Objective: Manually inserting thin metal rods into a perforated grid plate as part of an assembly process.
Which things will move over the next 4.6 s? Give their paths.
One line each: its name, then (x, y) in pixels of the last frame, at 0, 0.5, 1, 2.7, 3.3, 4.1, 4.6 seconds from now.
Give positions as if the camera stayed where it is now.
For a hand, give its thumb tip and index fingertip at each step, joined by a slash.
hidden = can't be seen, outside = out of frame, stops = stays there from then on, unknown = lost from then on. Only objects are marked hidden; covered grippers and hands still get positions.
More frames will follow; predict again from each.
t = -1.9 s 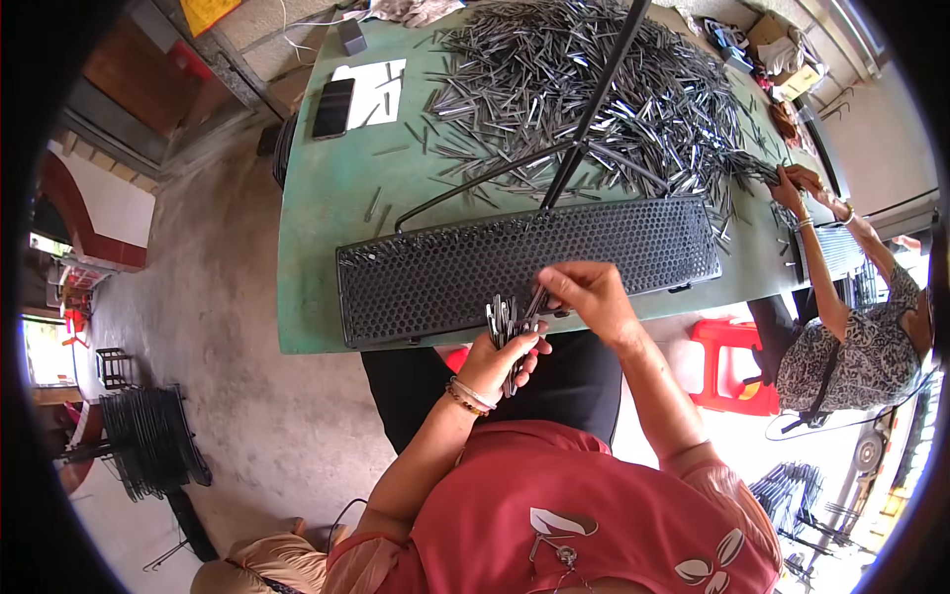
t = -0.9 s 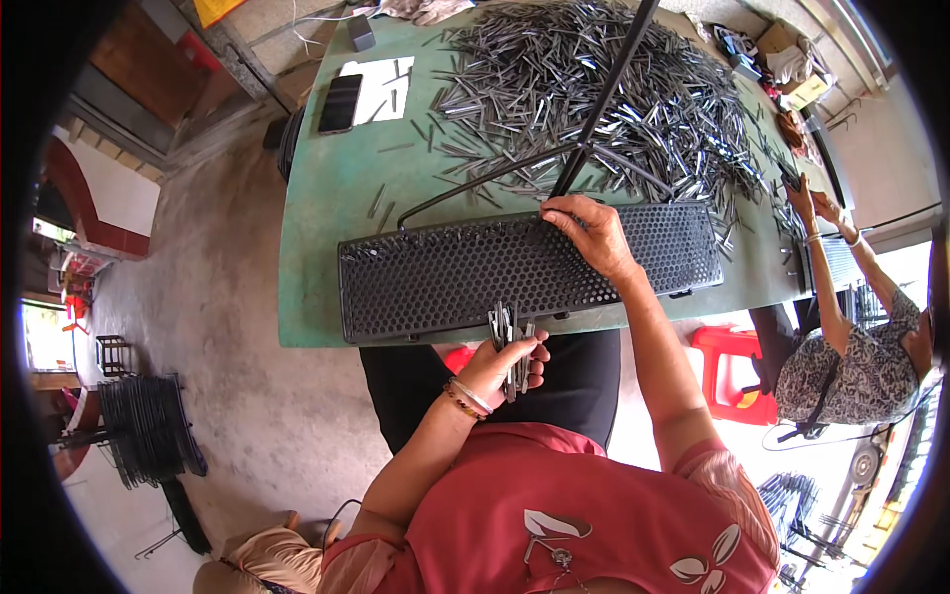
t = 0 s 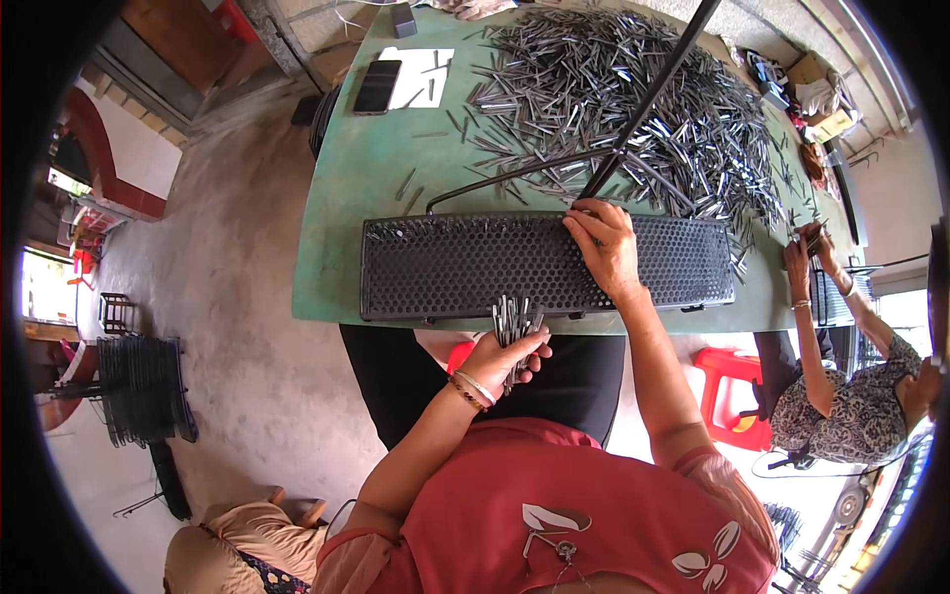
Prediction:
bundle of thin metal rods: (515, 325) (503, 321) (453, 312) hidden (415, 321) (390, 311) (392, 315)
left hand: (540, 334)/(546, 337) (526, 330)/(538, 332) (475, 317)/(492, 311) unknown
right hand: (574, 224)/(575, 213) (578, 227)/(577, 210) (481, 298)/(479, 297) (381, 236)/(374, 221) (383, 237)/(375, 224) (404, 284)/(414, 288) (396, 219)/(399, 206)

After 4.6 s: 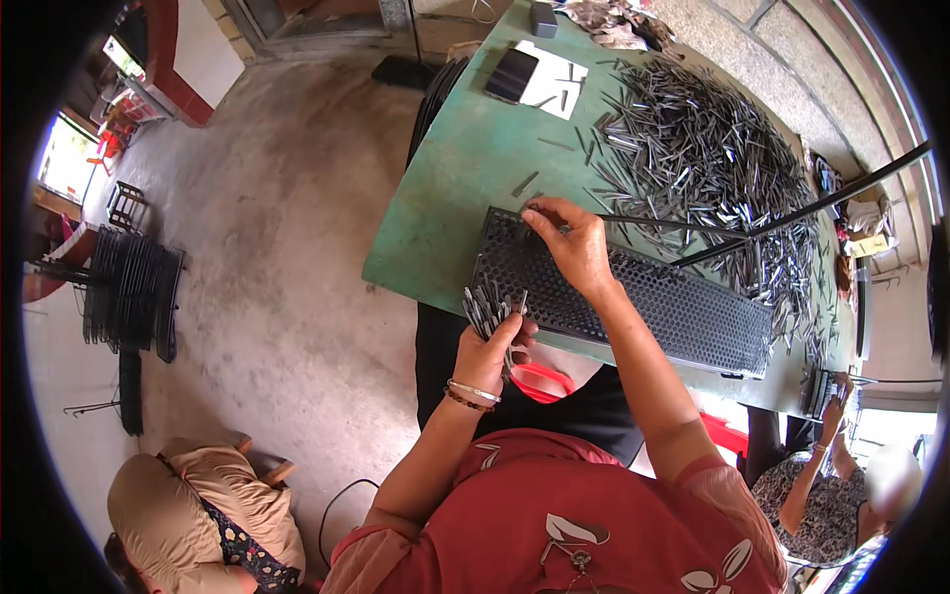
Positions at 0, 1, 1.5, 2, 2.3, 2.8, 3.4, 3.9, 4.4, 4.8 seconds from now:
bundle of thin metal rods: (491, 312) (500, 317) (503, 320) (500, 317) (504, 311) (515, 329) (507, 316) (515, 323) (528, 326) (523, 318)
left hand: (515, 315)/(522, 312) (524, 322)/(532, 321) (527, 325)/(535, 323) (526, 322)/(535, 318) (528, 316)/(540, 312) (533, 336)/(543, 344) (527, 318)/(541, 320) (533, 333)/(546, 333) (550, 335)/(561, 322) (548, 328)/(556, 311)
right hand: (530, 219)/(532, 206) (527, 230)/(529, 216) (523, 239)/(520, 219) (533, 246)/(531, 227) (543, 274)/(542, 269) (533, 235)/(535, 221) (542, 314)/(538, 312) (549, 231)/(552, 216) (550, 288)/(546, 285) (572, 258)/(565, 265)

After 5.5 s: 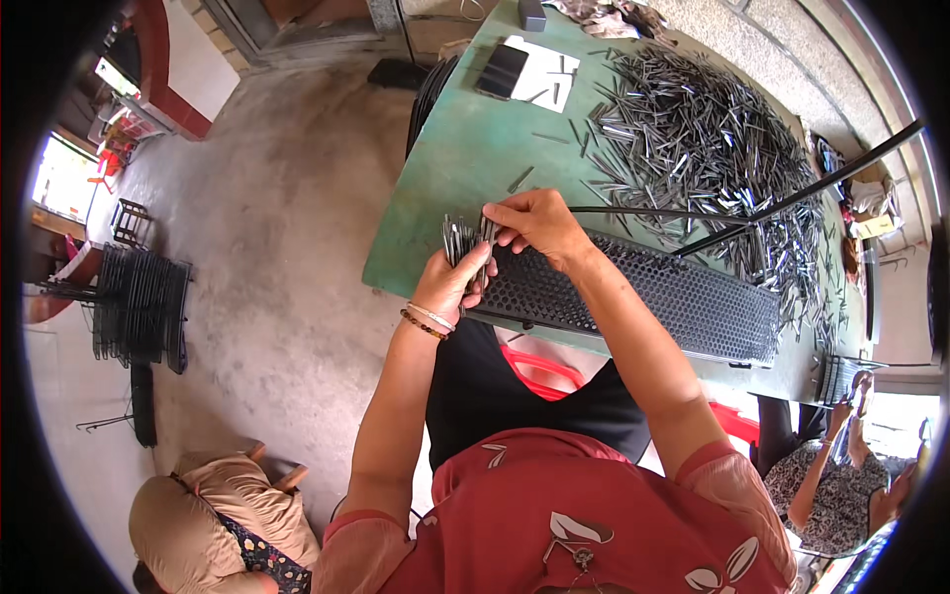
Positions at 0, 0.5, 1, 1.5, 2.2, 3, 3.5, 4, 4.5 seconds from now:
bundle of thin metal rods: (465, 245) (399, 208) (411, 217) (492, 323) (520, 324) (513, 325) (494, 323) stops
left hand: (483, 242)/(491, 251) (420, 199)/(421, 189) (427, 208)/(426, 208) (503, 315)/(516, 313) (544, 327)/(552, 319) (532, 333)/(538, 318) (514, 326)/(519, 315) stops
right hand: (489, 208)/(492, 220) (564, 211)/(567, 205) (554, 232)/(558, 222) (548, 243)/(547, 223) (569, 258)/(563, 259) (565, 239)/(570, 229) (570, 232)/(574, 228) (568, 243)/(573, 234) (508, 303)/(508, 298)

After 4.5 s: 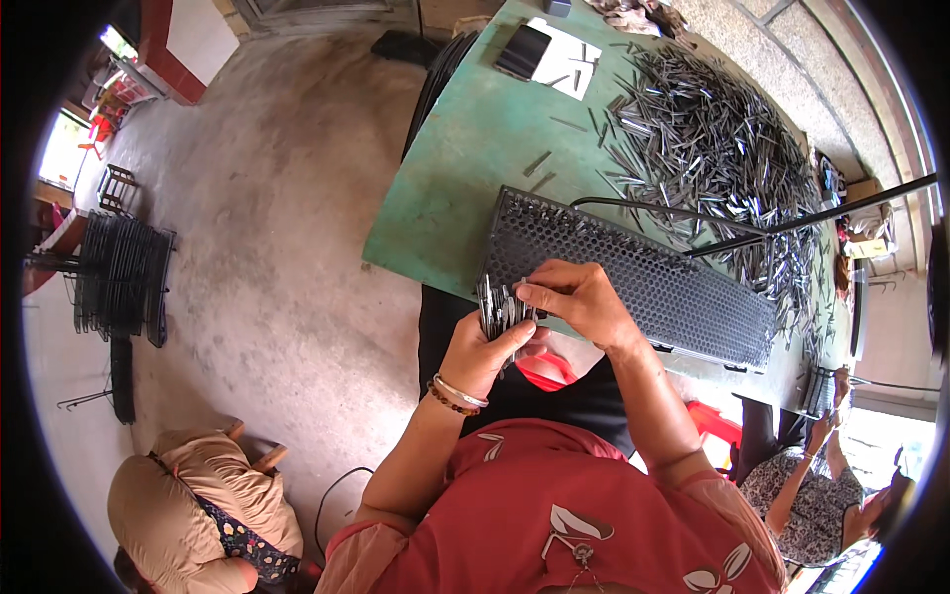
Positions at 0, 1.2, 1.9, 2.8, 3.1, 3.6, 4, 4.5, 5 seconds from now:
left hand: (528, 322)/(533, 311) (505, 314)/(516, 304) (509, 320)/(521, 308) (514, 307)/(520, 297) (507, 306)/(513, 300) (512, 318)/(525, 306) (525, 327)/(537, 314) (525, 317)/(533, 308) (518, 313)/(528, 302)
right hand: (526, 293)/(524, 287) (513, 214)/(510, 195) (525, 223)/(507, 200) (525, 288)/(517, 288) (545, 208)/(548, 198) (534, 220)/(535, 202) (531, 225)/(529, 208) (527, 306)/(524, 295) (563, 245)/(559, 234)

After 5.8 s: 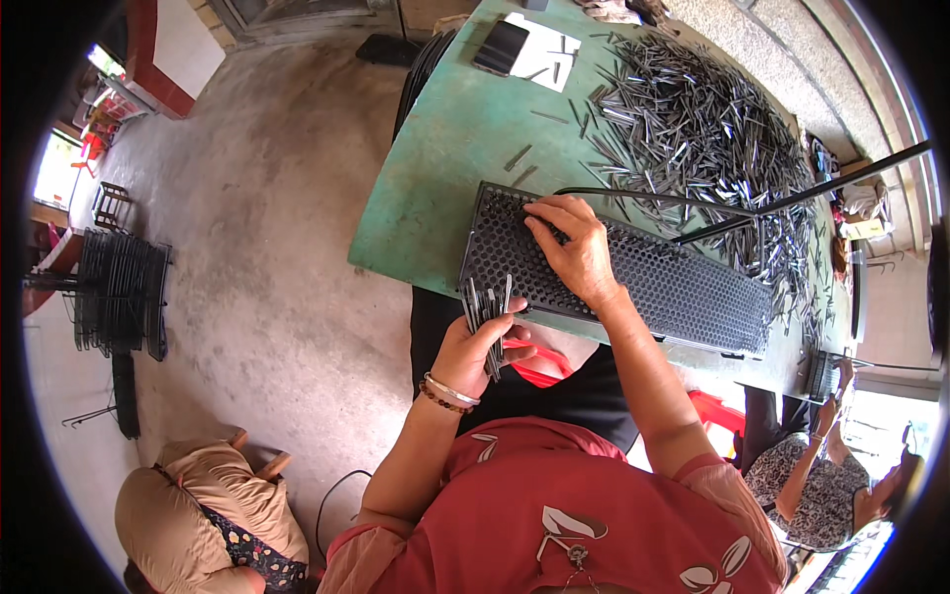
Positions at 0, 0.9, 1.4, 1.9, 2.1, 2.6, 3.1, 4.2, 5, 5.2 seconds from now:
bundle of thin metal rods: (487, 310) (463, 307) (425, 229) (416, 272) (438, 298) (451, 295) (422, 286) (425, 292) (441, 286) (445, 290)
left hand: (505, 317)/(518, 303) (480, 312)/(495, 298) (428, 222)/(424, 210) (437, 268)/(449, 277) (463, 298)/(472, 301) (470, 290)/(482, 285) (449, 277)/(453, 281) (436, 290)/(446, 277) (426, 270)/(451, 260) (427, 273)/(457, 263)
right hand: (534, 225)/(533, 208) (503, 204)/(502, 192) (491, 224)/(491, 208) (451, 257)/(450, 250) (465, 278)/(465, 282) (516, 204)/(515, 208) (507, 207)/(511, 190) (497, 257)/(482, 246) (488, 225)/(492, 218) (487, 223)/(491, 216)

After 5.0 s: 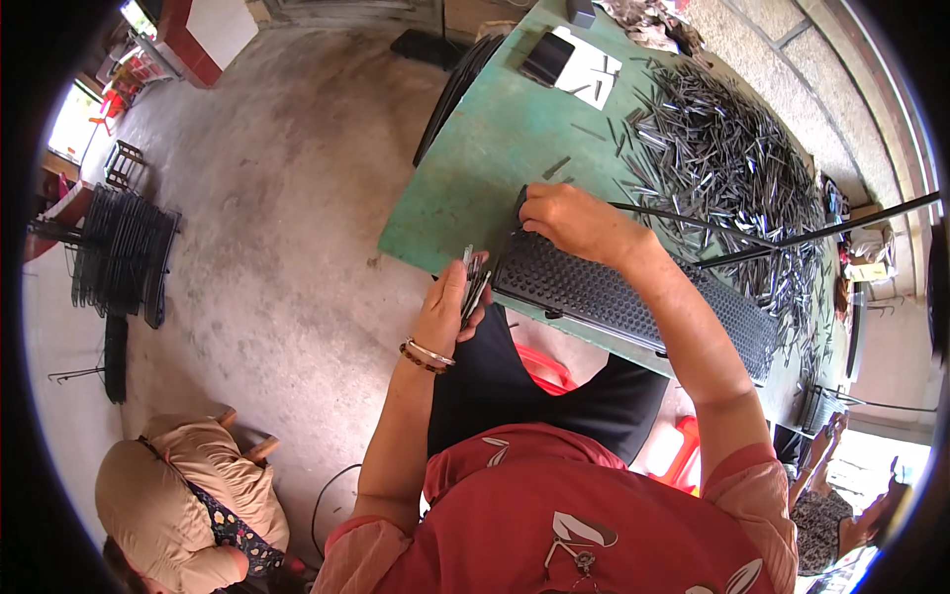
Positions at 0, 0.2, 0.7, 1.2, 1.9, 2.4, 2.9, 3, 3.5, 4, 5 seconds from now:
bundle of thin metal rods: (473, 284) (478, 287) (473, 287) (493, 297) (521, 301) (503, 296) (514, 300) (517, 302) (521, 303) (539, 305) (522, 306)
left hand: (463, 265)/(485, 259) (464, 268)/(491, 262) (487, 289)/(495, 279) (504, 302)/(513, 297) (539, 307)/(544, 309) (523, 295)/(528, 295) (530, 304)/(533, 310) (533, 310)/(537, 313) (541, 309)/(540, 320) (553, 316)/(562, 320) (535, 315)/(545, 320)
right hand: (529, 228)/(532, 222) (527, 226)/(530, 220) (523, 226)/(529, 219) (521, 229)/(532, 221) (555, 278)/(552, 281) (569, 261)/(561, 259) (562, 222)/(567, 212) (558, 226)/(562, 214) (553, 232)/(556, 214) (586, 235)/(587, 220) (546, 293)/(542, 292)

